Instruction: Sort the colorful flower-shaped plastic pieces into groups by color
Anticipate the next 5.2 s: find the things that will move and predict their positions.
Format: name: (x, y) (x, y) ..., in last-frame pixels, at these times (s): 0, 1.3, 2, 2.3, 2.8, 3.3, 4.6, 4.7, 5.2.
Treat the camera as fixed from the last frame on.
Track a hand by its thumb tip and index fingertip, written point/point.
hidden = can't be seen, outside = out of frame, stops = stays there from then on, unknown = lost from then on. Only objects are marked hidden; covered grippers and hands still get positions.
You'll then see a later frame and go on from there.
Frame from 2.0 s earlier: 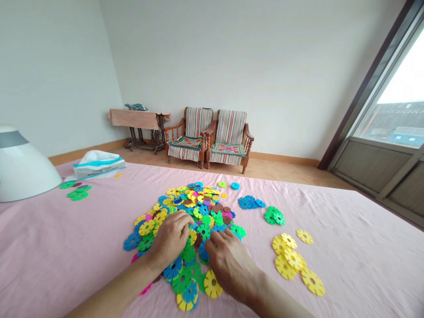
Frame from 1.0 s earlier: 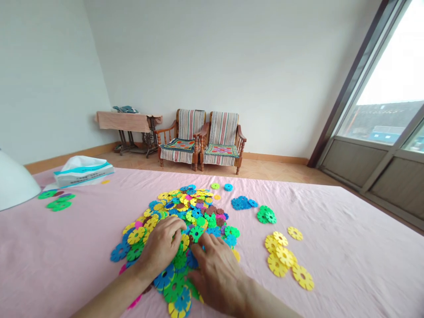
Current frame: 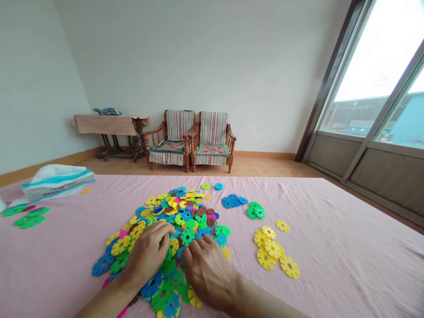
small blue flower piece: hidden (203, 238) (229, 208) (228, 211) stops
large yellow flower piece: (282, 225) (282, 225) (282, 225) (282, 225) (282, 225) (282, 225) (273, 243) (277, 244) (285, 241)
left hand: (167, 233)/(175, 235) (168, 234)/(176, 238) (168, 234)/(175, 238) (168, 234)/(176, 238) (168, 234)/(175, 238) (181, 242)/(188, 236) stops
right hand: (189, 263)/(187, 265) (203, 248)/(196, 237) (228, 212)/(225, 205) (203, 243)/(204, 231) (203, 247)/(203, 241) (218, 226)/(215, 228) (265, 251)/(261, 252) (268, 252)/(268, 258) (240, 236)/(233, 233)

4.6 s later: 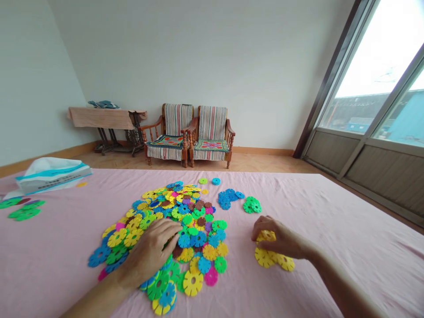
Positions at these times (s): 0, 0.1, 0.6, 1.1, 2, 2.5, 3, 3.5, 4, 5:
small green flower piece: (221, 225) (221, 225) (221, 225) (221, 231) (254, 219) stops
green flower piece: hidden hidden hidden hidden hidden hidden hidden hidden (166, 228) (247, 206)
large yellow flower piece: (268, 236) (271, 237) (280, 234) stops
left hand: (177, 236)/(185, 230) (177, 236)/(185, 230) (178, 235)/(185, 231) (178, 236)/(184, 232) (178, 235)/(185, 231) (177, 236)/(185, 231) (177, 237)/(186, 230) (175, 240)/(189, 226) (182, 224)/(182, 224) (250, 204)/(245, 205)
right hand: (259, 244)/(256, 244) (262, 244)/(262, 249) (235, 229)/(229, 226) (223, 234)/(219, 227) (250, 202)/(246, 203) (244, 199)/(242, 200) (235, 205)/(232, 204) (217, 274)/(220, 285) (216, 278)/(219, 286) (216, 281)/(216, 281)

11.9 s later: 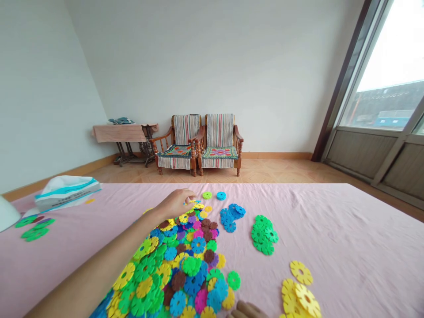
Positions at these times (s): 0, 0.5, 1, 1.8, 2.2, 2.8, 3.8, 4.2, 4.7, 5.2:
large green flower piece: hidden hidden hidden (261, 257) (272, 242) (313, 258) stops
lime green flower piece: hidden hidden hidden hidden hidden (137, 252) (178, 261) outside (235, 306) (237, 305)
left hand: (191, 204)/(197, 199) (134, 279)/(148, 264) (154, 252)/(154, 262) (180, 265)/(187, 263) (138, 240)/(138, 242) (141, 259)/(139, 252) (175, 275)/(182, 245) outside/(231, 301) (140, 244)/(149, 228) (139, 235)/(144, 225)

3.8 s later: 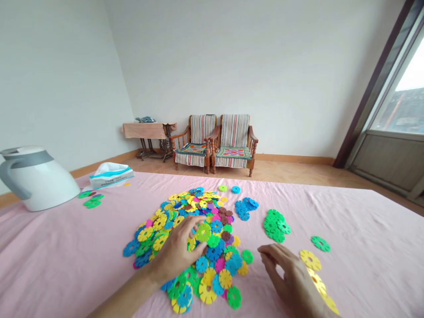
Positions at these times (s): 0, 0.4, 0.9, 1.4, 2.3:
lime green flower piece: (203, 231) (241, 277) (248, 269) (250, 270) (249, 252)
lime green flower piece: hidden hidden hidden (165, 209) (202, 234)
left hand: (200, 241)/(206, 220) (236, 296)/(247, 261) (169, 219)/(175, 208) (169, 211)/(172, 205) (202, 244)/(210, 229)
right hand: (264, 256)/(259, 258) (243, 276)/(240, 280) (251, 267)/(249, 272) (251, 265)/(250, 271) (263, 258)/(257, 241)

